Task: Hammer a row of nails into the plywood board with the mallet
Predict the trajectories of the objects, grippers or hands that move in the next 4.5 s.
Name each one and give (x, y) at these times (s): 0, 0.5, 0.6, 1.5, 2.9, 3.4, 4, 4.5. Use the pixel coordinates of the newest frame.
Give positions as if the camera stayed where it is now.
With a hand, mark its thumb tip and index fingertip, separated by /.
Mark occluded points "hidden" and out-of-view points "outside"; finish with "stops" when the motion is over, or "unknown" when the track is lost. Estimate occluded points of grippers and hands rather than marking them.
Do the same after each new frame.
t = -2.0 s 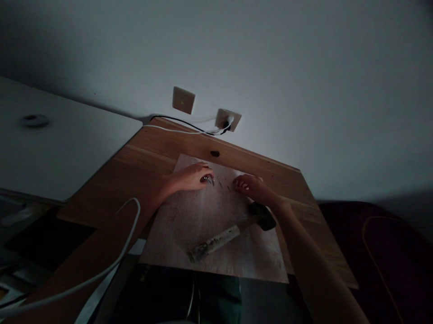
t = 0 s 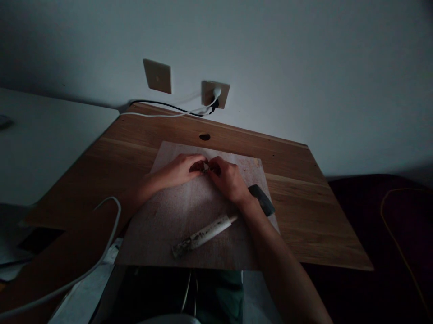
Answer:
plywood board: (204, 202) (204, 202) (204, 202) (209, 204) (113, 171) (102, 167) stops
bunch of small nails: (206, 168) (113, 140) stops
left hand: (199, 172)/(207, 168) (199, 169)/(207, 165) (201, 169)/(207, 166) (184, 273)/(182, 216) (26, 176)/(52, 161) (176, 218)/(185, 210) (237, 181)/(237, 176) (239, 185)/(240, 180)
right hand: (210, 172)/(207, 168) (212, 162)/(210, 164) (216, 159)/(214, 160) (258, 227)/(275, 201) (141, 249)/(149, 206) (183, 204)/(177, 187) (243, 164)/(243, 157) (243, 163)/(243, 157)

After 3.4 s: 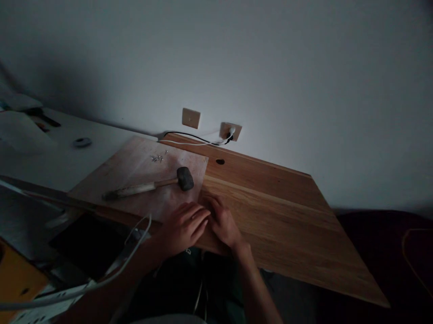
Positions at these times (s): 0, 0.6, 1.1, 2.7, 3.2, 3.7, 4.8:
plywood board: (149, 178) (149, 178) (149, 178) hidden (150, 177) (160, 185) (211, 216)
left hand: (203, 219)/(209, 215) (248, 199)/(248, 194) (250, 202)/(251, 198) unknown
right hand: (206, 211)/(202, 197) (253, 185)/(253, 179) (253, 185)/(253, 179) (254, 200)/(246, 185) (256, 204)/(250, 188) (243, 226)/(239, 215) (280, 251)/(274, 239)

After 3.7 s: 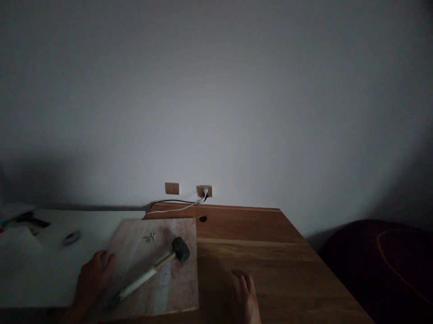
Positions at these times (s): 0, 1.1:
plywood board: (152, 263) (204, 285)
left hand: (113, 253)/(109, 255) (165, 277)/(160, 265)
right hand: (235, 286)/(228, 274) (268, 304)/(263, 291)

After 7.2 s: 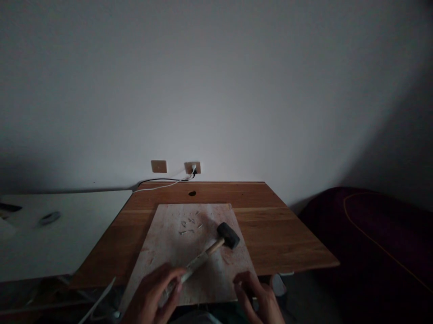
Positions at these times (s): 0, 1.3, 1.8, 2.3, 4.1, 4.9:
rubber mallet with white handle: (206, 254) (233, 226) (234, 226) (233, 225) (235, 225) (237, 224)
single small nail: hidden hidden hidden hidden (218, 222) (217, 207)
left hand: (177, 270)/(187, 258) (198, 226)/(201, 217) (198, 225)/(200, 217) (197, 225)/(201, 220) (215, 224)/(220, 225) (213, 209)/(218, 208)
right hand: (227, 279)/(221, 274) (228, 215)/(224, 211) (228, 214)/(223, 211) (227, 215)/(223, 209) (227, 212)/(225, 212) (228, 211)/(227, 212)

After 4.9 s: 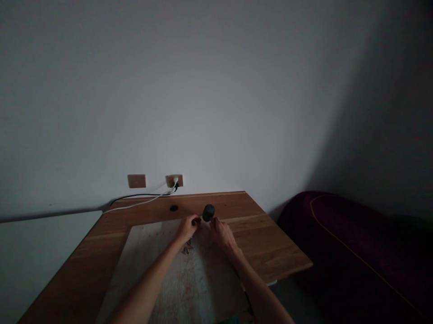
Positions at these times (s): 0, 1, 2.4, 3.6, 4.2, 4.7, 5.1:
rubber mallet with white handle: (222, 238) (223, 240) (221, 233) (222, 240) (219, 240) (222, 246) (218, 245)
right hand: (212, 224)/(211, 225) (215, 225)/(213, 226) (209, 220)/(208, 219) (210, 224)/(209, 224) (204, 227)/(204, 227) (209, 229)/(211, 233) (204, 228)/(205, 231)

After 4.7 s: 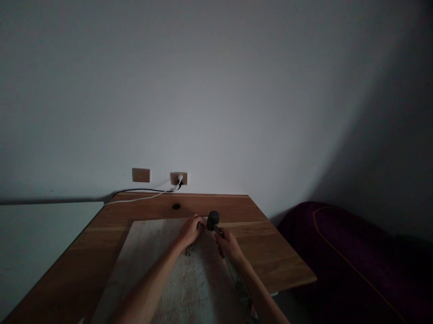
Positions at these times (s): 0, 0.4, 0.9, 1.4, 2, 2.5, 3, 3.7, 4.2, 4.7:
left hand: (201, 227)/(203, 227) (205, 231)/(203, 215) (201, 228)/(202, 228) (205, 231)/(203, 216) (206, 230)/(204, 217) (201, 227)/(203, 228) (203, 230)/(203, 216) (207, 232)/(205, 215) (204, 228)/(204, 214) (191, 241)/(191, 240)
right hand: (213, 231)/(214, 235) (208, 230)/(208, 232) (212, 230)/(215, 235) (208, 230)/(209, 232) (212, 228)/(212, 233) (213, 233)/(214, 236) (206, 233)/(205, 232) (209, 232)/(209, 234) stops

